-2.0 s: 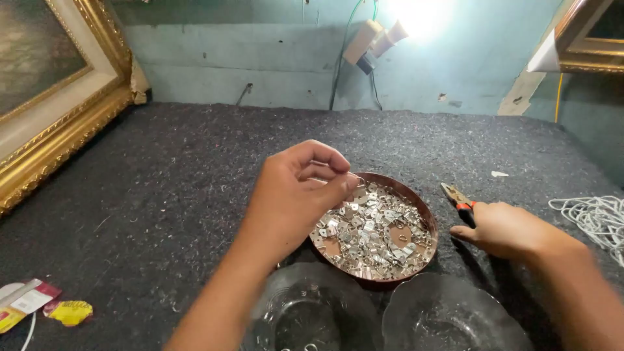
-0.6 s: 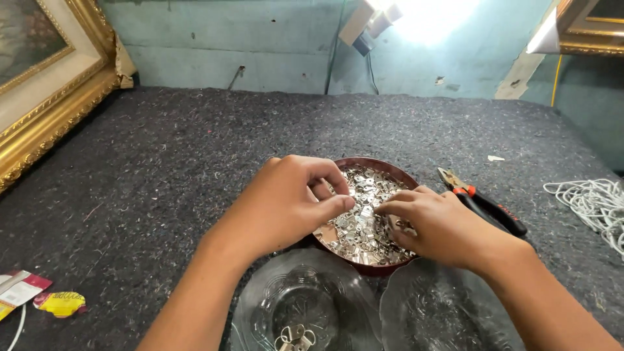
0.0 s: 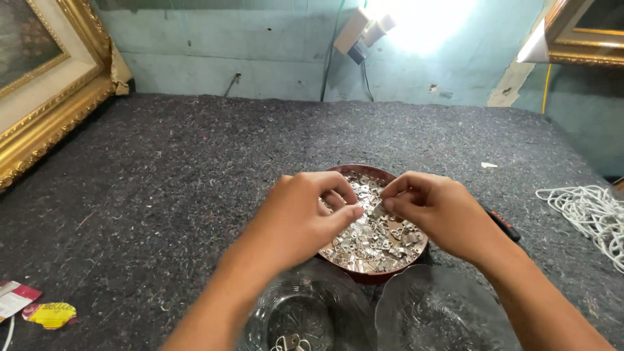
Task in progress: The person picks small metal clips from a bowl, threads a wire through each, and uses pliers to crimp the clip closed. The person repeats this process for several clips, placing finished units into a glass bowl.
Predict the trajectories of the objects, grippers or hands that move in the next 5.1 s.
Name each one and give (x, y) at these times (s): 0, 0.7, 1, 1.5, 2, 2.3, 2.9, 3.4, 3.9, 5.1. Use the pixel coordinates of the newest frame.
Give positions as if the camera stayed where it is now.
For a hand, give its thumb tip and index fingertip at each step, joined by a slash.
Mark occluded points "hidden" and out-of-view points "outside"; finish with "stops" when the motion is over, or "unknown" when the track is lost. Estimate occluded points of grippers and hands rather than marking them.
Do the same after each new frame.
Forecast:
folded metal clip: (380, 209) (363, 191) (363, 191) (362, 191) (364, 191) (381, 176) (378, 181) (388, 189) (391, 196) (391, 197)
small wire ring: (359, 207) (352, 195) (351, 194) hidden hidden hidden (363, 180) (376, 191) (379, 196) (390, 197)
left hand: (363, 214)/(358, 213) (360, 206)/(354, 207) (358, 205)/(352, 207) (359, 206)/(354, 208) (357, 204)/(355, 205) (361, 185)/(361, 182) (366, 187)/(366, 185) (371, 196)/(374, 193) (374, 196)/(376, 194) (404, 238)/(389, 190)
right hand: (386, 206)/(382, 207) (388, 231)/(378, 223) (388, 231)/(389, 227) (387, 224)/(384, 224) (383, 218)/(379, 215) (402, 181)/(393, 176) (397, 179)/(388, 169) (396, 192)/(394, 174) (390, 200)/(382, 182) (395, 202)/(398, 192)

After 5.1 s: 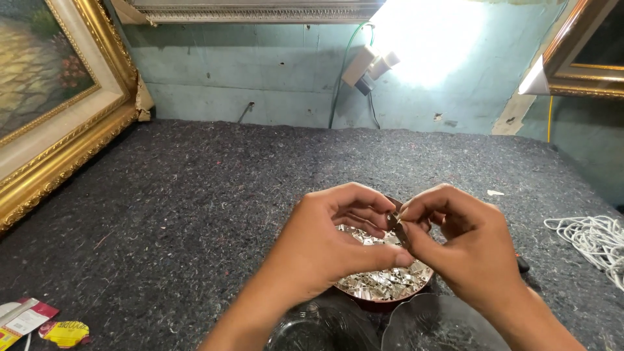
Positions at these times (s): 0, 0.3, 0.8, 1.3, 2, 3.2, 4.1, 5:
folded metal clip: (397, 224) (403, 227) (402, 222) (403, 227) (404, 228) (389, 205) (390, 210) (394, 213)
left hand: (409, 264)/(395, 217) (413, 265)/(404, 221) (400, 255)/(406, 219) (387, 249)/(402, 227) (390, 233)/(401, 226) (391, 213)/(390, 201) (384, 208)/(385, 202) (392, 213)/(393, 204)
right hand: (401, 229)/(404, 219) (408, 231)/(411, 221) (408, 235)/(418, 225) (413, 230)/(461, 242) (422, 230)/(427, 225) (398, 217)/(392, 213) (398, 222)/(397, 215) (392, 228)/(398, 230)

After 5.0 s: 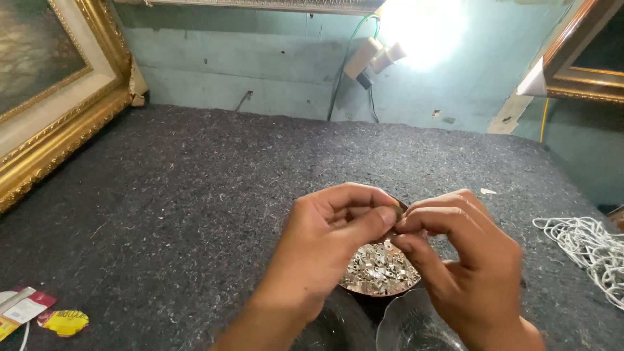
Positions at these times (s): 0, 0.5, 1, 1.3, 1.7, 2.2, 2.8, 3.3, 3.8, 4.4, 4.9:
folded metal clip: (399, 216) (407, 199) (407, 205) (407, 208) (415, 218) (410, 217) (403, 217) (402, 203) (405, 199) (400, 205) (399, 210)
small wire ring: hidden (402, 208) (402, 210) (403, 211) (405, 225) hidden hidden hidden (404, 211) hidden hidden
left hand: (397, 217)/(398, 207) (411, 219)/(410, 194) (406, 220)/(404, 198) (405, 218)/(404, 206) (404, 215)/(410, 208) (415, 230)/(417, 252) (403, 236)/(400, 217) (402, 211)/(393, 215) (410, 222)/(408, 208) (401, 224)/(389, 207) (399, 226)/(365, 206)
right hand: (397, 231)/(403, 233) (420, 209)/(426, 196) (420, 209)/(412, 204) (418, 210)/(412, 205) (427, 201)/(412, 216) (402, 215)/(393, 202) (412, 211)/(401, 212) (413, 207)/(398, 209) (420, 204)/(408, 202) (411, 209)/(398, 194) (416, 208)/(400, 204)

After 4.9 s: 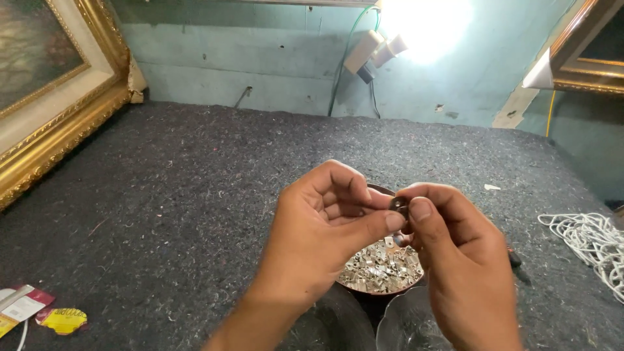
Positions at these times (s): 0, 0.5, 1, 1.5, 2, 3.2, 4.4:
pliers with black and orange handles: (513, 258) (513, 258) (513, 258) (513, 258) (513, 258) (471, 224) (351, 223)
folded metal clip: (400, 206) (397, 207) (399, 207) (396, 197) (397, 205) (330, 159) (300, 165)
small wire ring: hidden hidden hidden hidden hidden (322, 161) (294, 156)
left hand: (400, 223)/(365, 202) (394, 216)/(351, 205) (398, 219)/(354, 198) (391, 207)/(351, 193) (394, 217)/(355, 199) (330, 168)/(318, 171) (294, 146)/(293, 169)
right hand: (418, 204)/(401, 200) (411, 207)/(404, 203) (410, 209)/(405, 206) (407, 204)/(393, 209) (408, 213)/(400, 228) (473, 220)/(476, 248) (361, 230)/(348, 254)

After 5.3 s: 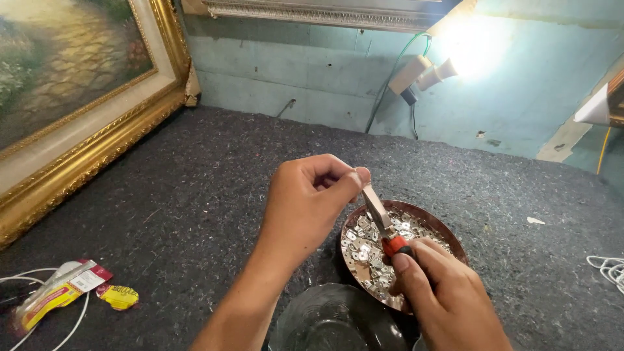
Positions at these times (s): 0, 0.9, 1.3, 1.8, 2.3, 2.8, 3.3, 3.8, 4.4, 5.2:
pliers with black and orange handles: (395, 246) (400, 245) (389, 243) (397, 244) (400, 238) (398, 239) (438, 232) (506, 262) stops
folded metal clip: (366, 186) (373, 186) (374, 185) (376, 185) (370, 183) (371, 183) (371, 186) (385, 206) (370, 279) outside
small wire ring: hidden hidden hidden hidden (368, 174) (367, 174) (369, 175) (386, 193) (367, 267) outside
left hand: (368, 171)/(360, 196) (373, 171)/(366, 194) (371, 164)/(366, 190) (375, 168)/(368, 192) (369, 164)/(365, 184) (365, 160)/(365, 183) (367, 163)/(365, 186) (386, 183)/(387, 204) (375, 307)/(376, 306) (401, 280)/(399, 281)
right hand: (399, 252)/(395, 285) (406, 254)/(390, 274) (393, 253)/(378, 251) (401, 255)/(387, 269) (409, 246)/(389, 270) (404, 250)/(389, 267) (434, 229)/(424, 254) (500, 291)/(507, 266) (492, 290)/(513, 284) (489, 287)/(514, 283)

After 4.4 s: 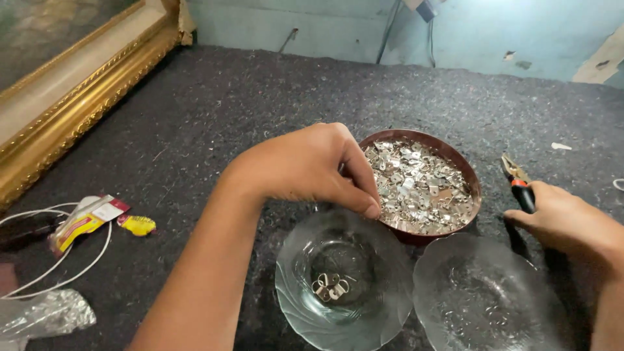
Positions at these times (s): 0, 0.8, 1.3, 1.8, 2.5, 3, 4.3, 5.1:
pliers with black and orange handles: (521, 185) (519, 185) (528, 179) (554, 169) stops
folded metal clip: (374, 194) (352, 290) stops
small wire ring: (372, 183) (346, 281) stops
small wire ring: hidden hidden hidden (383, 182) (417, 147) (396, 118) stops
left hand: (377, 213)/(378, 213) (405, 190)/(404, 193) (391, 208)/(394, 201) (385, 187)/(386, 187) (409, 155)/(417, 153) (389, 128)/(389, 120) (385, 122)/(389, 112) (387, 121)/(390, 115)
right hand: (505, 213)/(527, 209) (502, 211)/(528, 207) (504, 203)/(522, 210) (431, 203)/(415, 189) (438, 169)/(435, 168) (448, 174)/(439, 170) (419, 185)/(425, 179) (400, 180)/(400, 174)

